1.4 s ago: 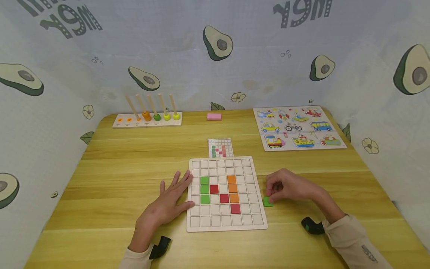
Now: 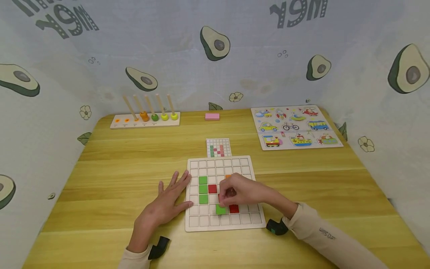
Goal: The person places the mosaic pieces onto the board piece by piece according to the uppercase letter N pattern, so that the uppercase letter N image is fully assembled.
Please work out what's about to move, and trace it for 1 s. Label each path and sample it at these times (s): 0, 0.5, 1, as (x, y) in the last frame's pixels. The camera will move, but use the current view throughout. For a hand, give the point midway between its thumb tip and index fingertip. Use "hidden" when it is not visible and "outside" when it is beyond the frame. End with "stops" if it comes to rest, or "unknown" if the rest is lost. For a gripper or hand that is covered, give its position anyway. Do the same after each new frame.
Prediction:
green square mosaic tile: (221, 209) (205, 209) hidden
right hand: (228, 207) (212, 208) unknown

